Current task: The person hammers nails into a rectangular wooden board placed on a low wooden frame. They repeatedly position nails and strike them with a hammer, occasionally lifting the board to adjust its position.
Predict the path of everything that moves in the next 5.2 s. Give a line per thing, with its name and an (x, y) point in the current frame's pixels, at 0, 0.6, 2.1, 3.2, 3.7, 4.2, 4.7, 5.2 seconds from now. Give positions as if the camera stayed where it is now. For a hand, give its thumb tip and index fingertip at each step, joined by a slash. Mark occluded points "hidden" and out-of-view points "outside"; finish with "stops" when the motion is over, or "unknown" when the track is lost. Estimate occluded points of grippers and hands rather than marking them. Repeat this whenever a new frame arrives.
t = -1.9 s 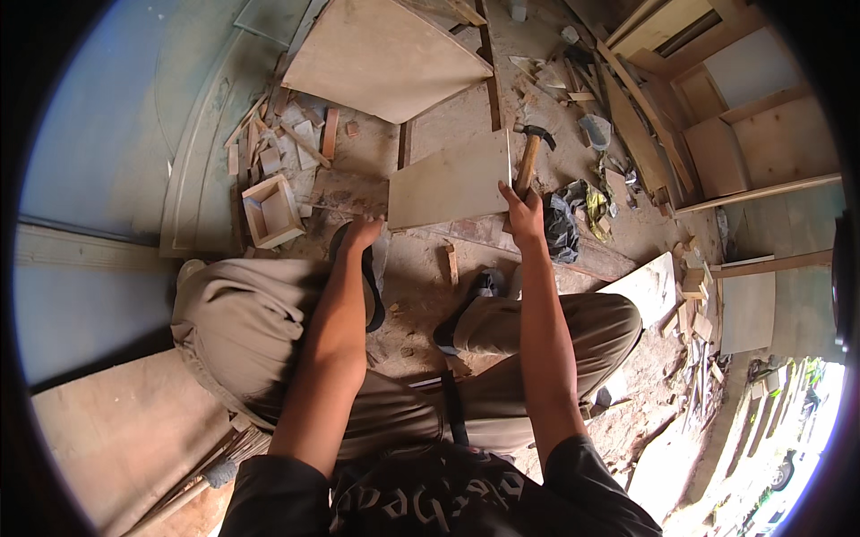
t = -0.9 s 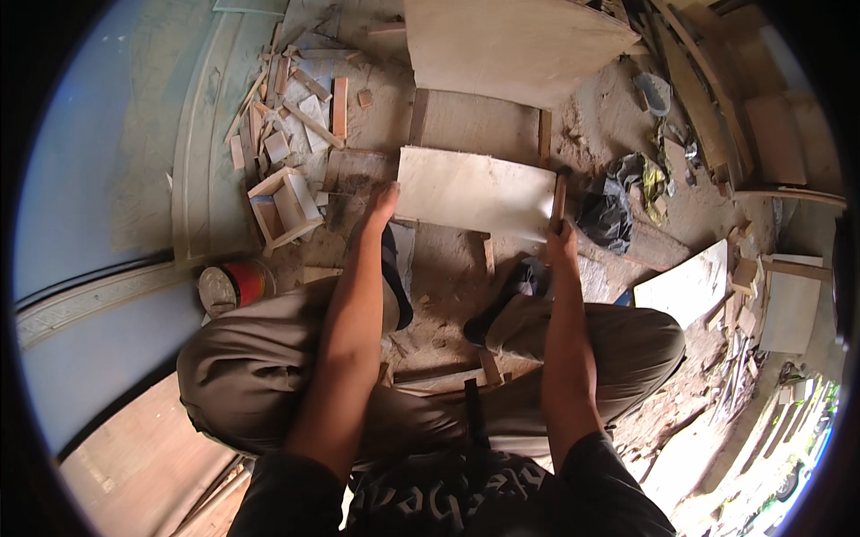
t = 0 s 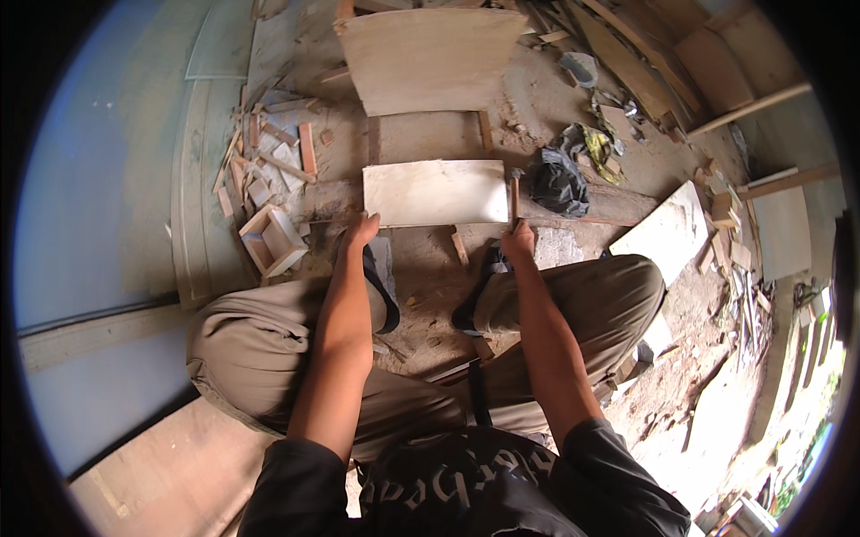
claw hammer with wooden handle: (516, 201) (522, 214) (526, 233) (526, 233) (520, 226) (527, 206) (517, 212) (514, 212)
small metal nail: hidden hidden hidden (503, 210) (483, 189) (487, 189) stops
left hand: (379, 214)/(365, 210) (443, 214)/(430, 194) unknown
right hand: (507, 227)/(515, 222) (522, 229)/(534, 237) (557, 203)/(561, 200) (506, 204)/(498, 207) (517, 243)/(533, 241) (528, 223)/(529, 232) (519, 227)/(517, 241) (508, 233)/(515, 238)

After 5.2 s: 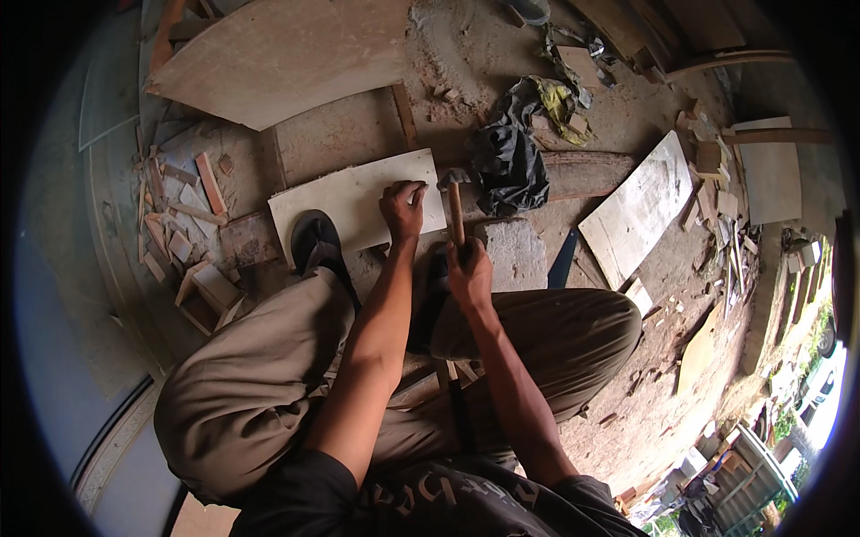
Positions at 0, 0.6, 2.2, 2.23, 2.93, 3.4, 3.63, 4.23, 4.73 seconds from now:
claw hammer with wooden handle: (456, 213) (446, 215) (452, 216) (451, 214) (456, 226) (448, 229) (460, 227) (445, 222) (452, 219)
left hand: (426, 187)/(422, 185) (429, 190)/(423, 187) (410, 194)/(401, 171) (408, 192)/(391, 167) unknown

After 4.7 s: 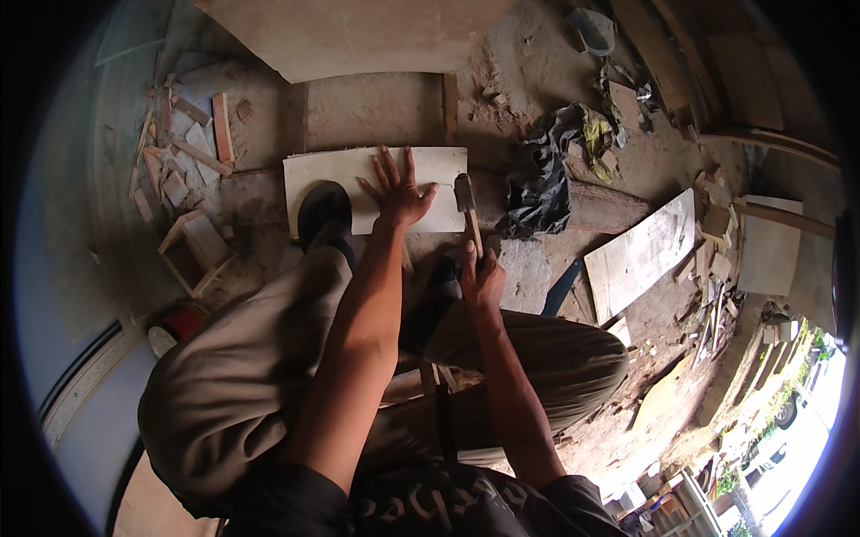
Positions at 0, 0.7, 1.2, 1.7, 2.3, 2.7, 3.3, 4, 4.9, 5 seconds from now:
claw hammer with wooden handle: (472, 224) (481, 234) (472, 231) (469, 225) (463, 225) (465, 223) (463, 224) (465, 219) (562, 246) (545, 248)
right hand: (472, 249)/(478, 257) (475, 251)/(471, 258) (470, 253)/(465, 260) (472, 247)/(467, 257) (462, 252)/(471, 245) (465, 246)/(462, 254) (461, 249)/(466, 252) (462, 247)/(463, 254) (530, 246)/(529, 258) (512, 248)/(515, 257)

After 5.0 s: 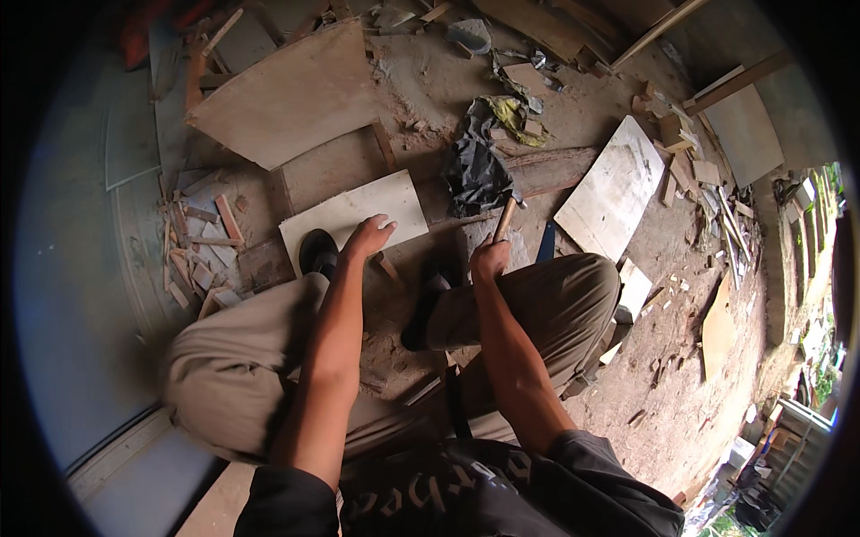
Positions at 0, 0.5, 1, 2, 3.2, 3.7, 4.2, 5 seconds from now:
claw hammer with wooden handle: (505, 219) (513, 225) (506, 222) (506, 222) (506, 222) (517, 208) (353, 200) (354, 236)
small metal nail: hidden hidden hidden hidden (361, 242) (322, 247) (297, 263) (297, 230)
left hand: (395, 225)/(385, 217) (366, 196)/(355, 186) (341, 252)/(337, 243) (390, 233)/(388, 227) (365, 242)/(365, 241) (326, 247)/(324, 243) (307, 252)/(307, 250) (301, 228)/(297, 227)
right hand: (487, 236)/(494, 244) (464, 225)/(492, 221) (455, 179)/(456, 175) (442, 183)/(448, 181) (497, 199)/(505, 210) (489, 185)/(491, 189) (368, 205)/(377, 220) (372, 261)/(386, 259)

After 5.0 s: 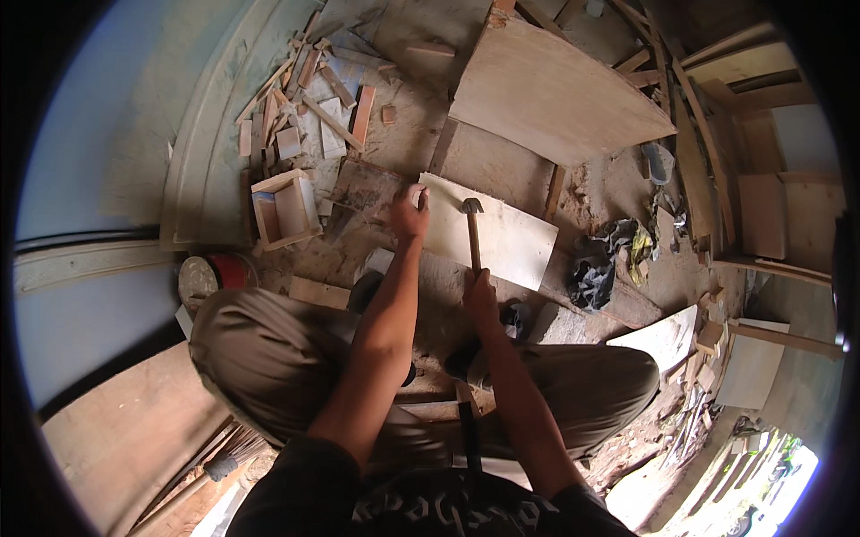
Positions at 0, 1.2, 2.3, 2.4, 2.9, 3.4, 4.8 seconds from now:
claw hammer with wooden handle: (474, 242) (448, 225) stops
right hand: (469, 273)/(478, 279) (443, 255)/(450, 262) (445, 253)/(452, 261) (445, 254)/(452, 261) (446, 254)/(452, 261) (445, 258)/(452, 263) (455, 255)/(447, 272)

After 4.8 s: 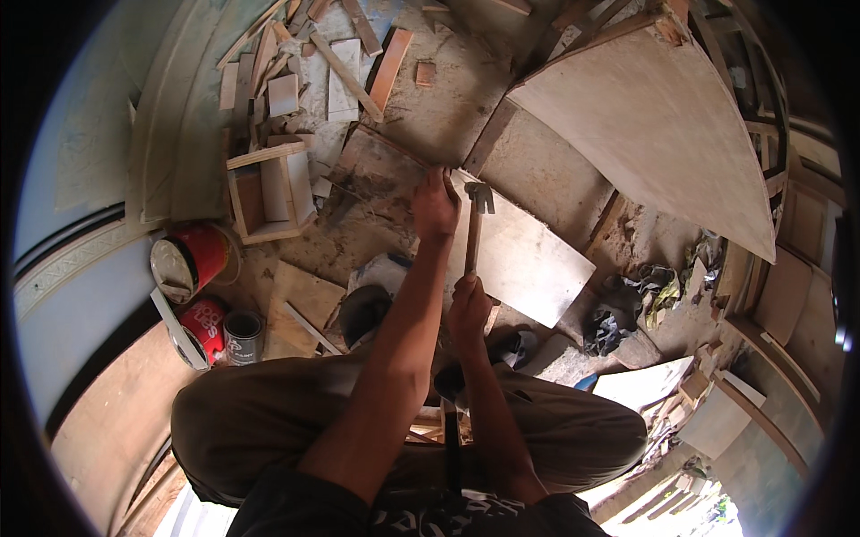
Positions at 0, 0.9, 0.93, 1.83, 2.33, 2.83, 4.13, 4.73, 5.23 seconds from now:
claw hammer with wooden handle: (473, 236) (485, 236) (494, 237) (489, 241) (512, 275) (494, 254) (493, 221) (548, 276) (540, 336)
left hand: (446, 175)/(444, 170) (445, 175)/(443, 169) (444, 175)/(443, 169) (438, 186)/(434, 158) (438, 185)/(434, 160) (439, 180)/(439, 161) (446, 178)/(448, 163) (449, 213)/(447, 198) (609, 310)/(618, 277)
right hand: (474, 277)/(459, 289) (481, 274)/(462, 290) (486, 275)/(464, 290) (487, 276)/(465, 292) (495, 297)/(469, 292) (483, 281)/(464, 291) (488, 260)/(482, 283) (541, 305)/(545, 319) (567, 345)/(580, 345)

